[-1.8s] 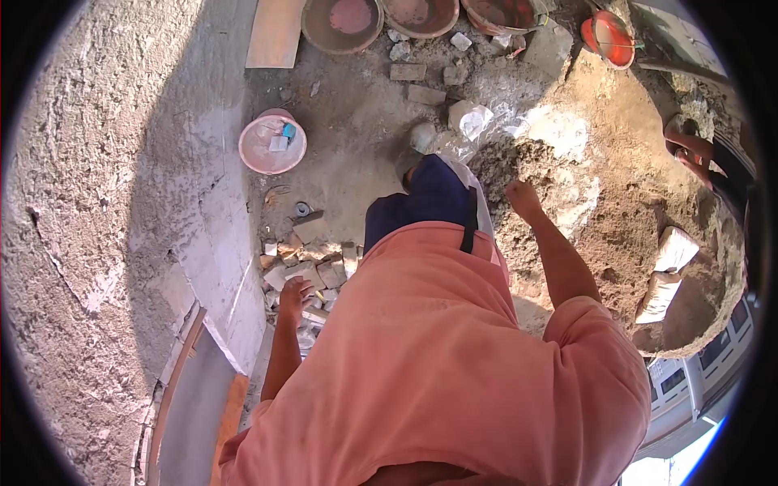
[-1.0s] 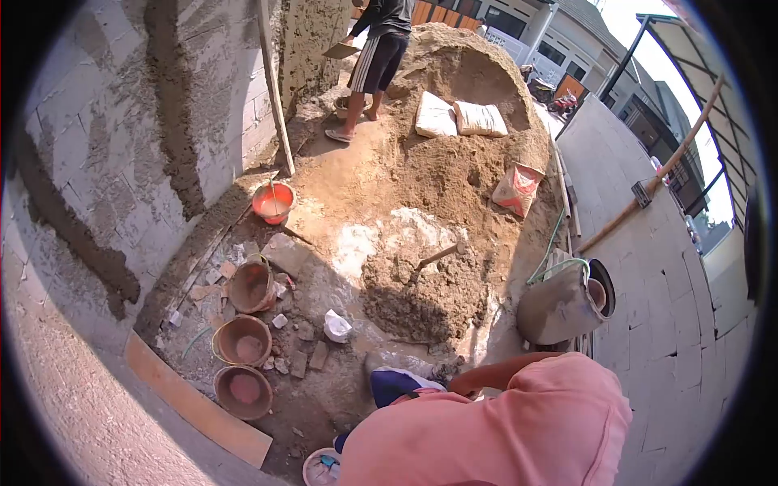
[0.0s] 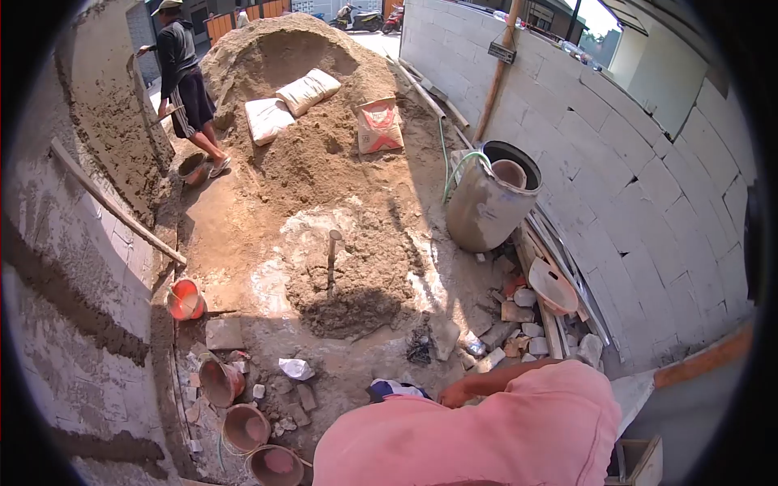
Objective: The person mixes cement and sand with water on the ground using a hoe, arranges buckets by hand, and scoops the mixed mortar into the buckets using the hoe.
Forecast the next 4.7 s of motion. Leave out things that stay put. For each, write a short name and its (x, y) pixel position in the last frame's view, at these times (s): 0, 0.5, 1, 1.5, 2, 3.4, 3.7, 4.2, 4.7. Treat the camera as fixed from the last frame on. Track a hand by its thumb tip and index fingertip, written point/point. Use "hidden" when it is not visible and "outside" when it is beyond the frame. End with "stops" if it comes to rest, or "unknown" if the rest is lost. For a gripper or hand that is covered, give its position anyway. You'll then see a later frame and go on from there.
left hand: (312, 421)/(315, 421) (334, 472)/(337, 470) outside/(361, 485) (369, 480)/(370, 479) (337, 462)/(338, 460) (284, 382)/(293, 394) (260, 332)/(260, 351) (227, 343)/(228, 355) (205, 348)/(206, 346)
right hand: (441, 417)/(436, 420) (449, 394)/(446, 394) (439, 380)/(438, 380) (436, 370)/(436, 374) (414, 327)/(412, 329) (323, 230)/(331, 231) (326, 241)/(332, 241) (336, 243)/(341, 245) (326, 242)/(333, 242)

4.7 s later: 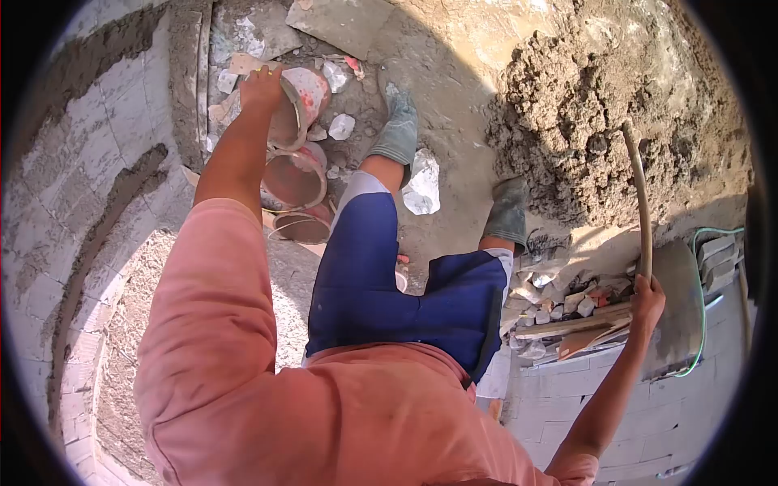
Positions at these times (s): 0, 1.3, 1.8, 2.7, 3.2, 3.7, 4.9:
wooden-handled hoe: (639, 188) (663, 179) (668, 177) (659, 176) (651, 168) (649, 161) (656, 157)
mortar-stained bucket with pale handle: (292, 107) outside outside hidden hidden hidden outside
mortar-stained bucket with yellow handle: (295, 177) (295, 177) (295, 177) (295, 177) (295, 175) (296, 173) (300, 131)
left hand: (272, 88)/(276, 73) outside unknown
right hand: (642, 275)/(641, 276) (691, 245)/(686, 256) (699, 240)/(694, 251) (690, 239)/(685, 249) (692, 245)/(689, 253) (696, 240)/(694, 259) (686, 196)/(686, 204)

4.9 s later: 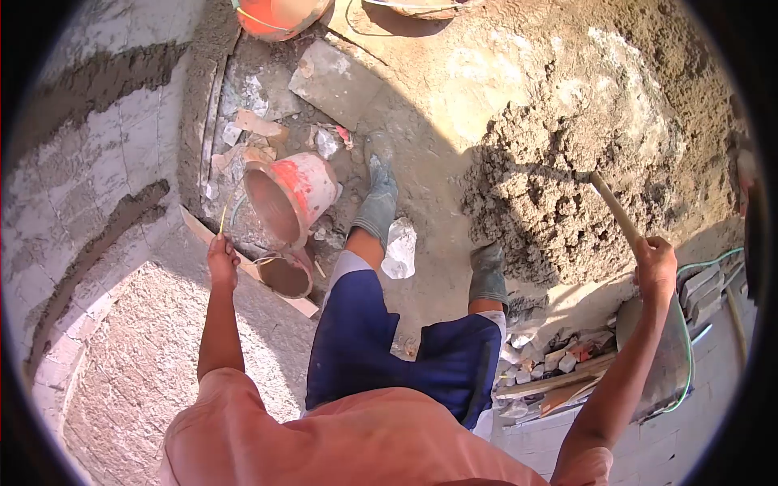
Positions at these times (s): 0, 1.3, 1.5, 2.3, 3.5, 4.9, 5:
wooden-handled hoe: (616, 209) (560, 235) (560, 243) (547, 260) (603, 162) (536, 226) (503, 155)
mortar-stained bucket with yellow handle: (292, 194) (317, 104) stops
left hand: (220, 233)/(228, 233) (552, 257)/(543, 253) (548, 284)/(539, 279) (549, 234)/(545, 232) (600, 180)/(587, 172) (527, 224)/(527, 210) (523, 195)/(521, 178)
right hand: (641, 240)/(645, 247) (480, 304)/(492, 306) (466, 323)/(476, 318) (522, 313)/(516, 312) (498, 284)/(502, 266) (430, 434)/(438, 408) (449, 365)/(463, 341)

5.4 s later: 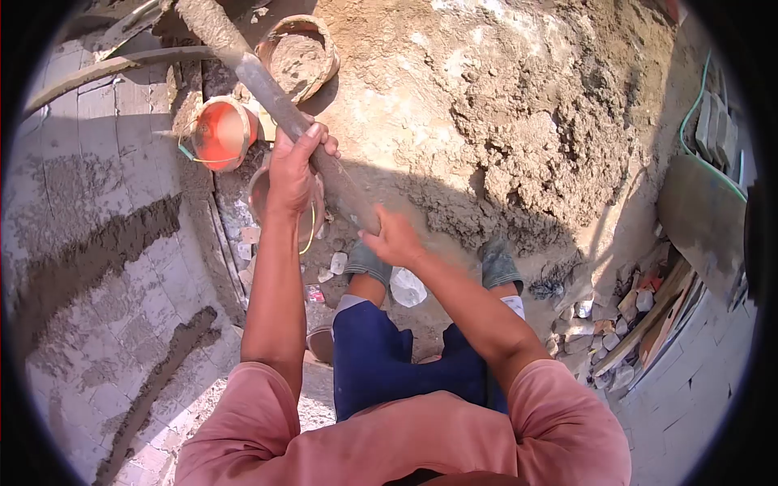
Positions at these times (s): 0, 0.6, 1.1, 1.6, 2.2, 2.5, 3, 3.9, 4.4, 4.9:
wooden-handled hoe: (280, 109) (431, 162) (445, 249) (287, 288) (270, 228) (462, 83) (466, 209) (300, 207) (454, 109) (481, 211)
left hand: (321, 126)/(317, 122) (444, 184)/(421, 177) (453, 233)/(456, 242) (298, 287)/(310, 281) (318, 236)/(314, 232) (485, 112)/(468, 109) (473, 187)/(477, 194) (351, 248)/(345, 239) (464, 147)/(457, 147) (491, 219)/(491, 225)
right hand: (367, 238)/(374, 220) (437, 232)/(437, 233) (419, 296)/(420, 305) (387, 415)/(396, 391) (402, 292)/(407, 276) (475, 181)/(477, 178) (445, 267)/(447, 276) (403, 337)/(407, 323) (452, 171)/(456, 173) (462, 258)/(460, 262)

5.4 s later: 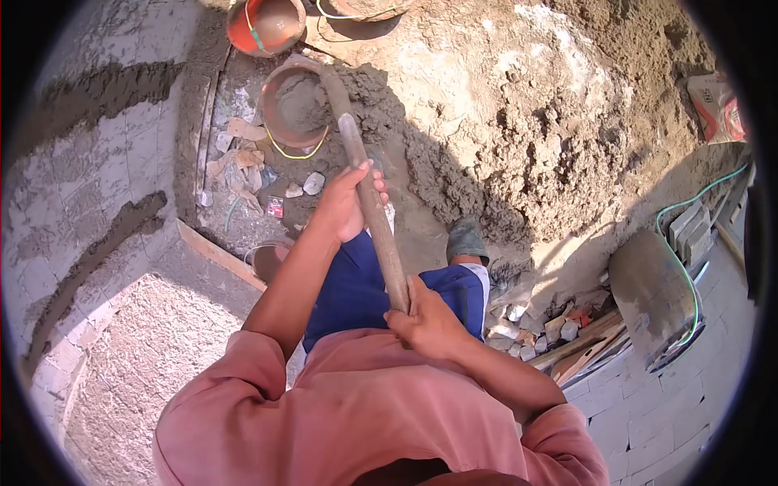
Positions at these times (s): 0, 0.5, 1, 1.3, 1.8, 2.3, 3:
wooden-handled hoe: (357, 158) (311, 156) (471, 130) (473, 202) (436, 160) (402, 57) (525, 210)
left hand: (368, 165)/(374, 165) (377, 193)/(369, 180) (464, 150)/(454, 143) (475, 226)/(462, 221) (441, 140)/(452, 148) (435, 92)/(429, 85) (527, 214)/(522, 215)
right hand: (392, 305)/(401, 296) (407, 252)/(413, 242) (458, 181)/(460, 184) (456, 253)/(458, 255) (400, 188)/(399, 193) (450, 200)/(462, 189) (494, 258)/(493, 260)

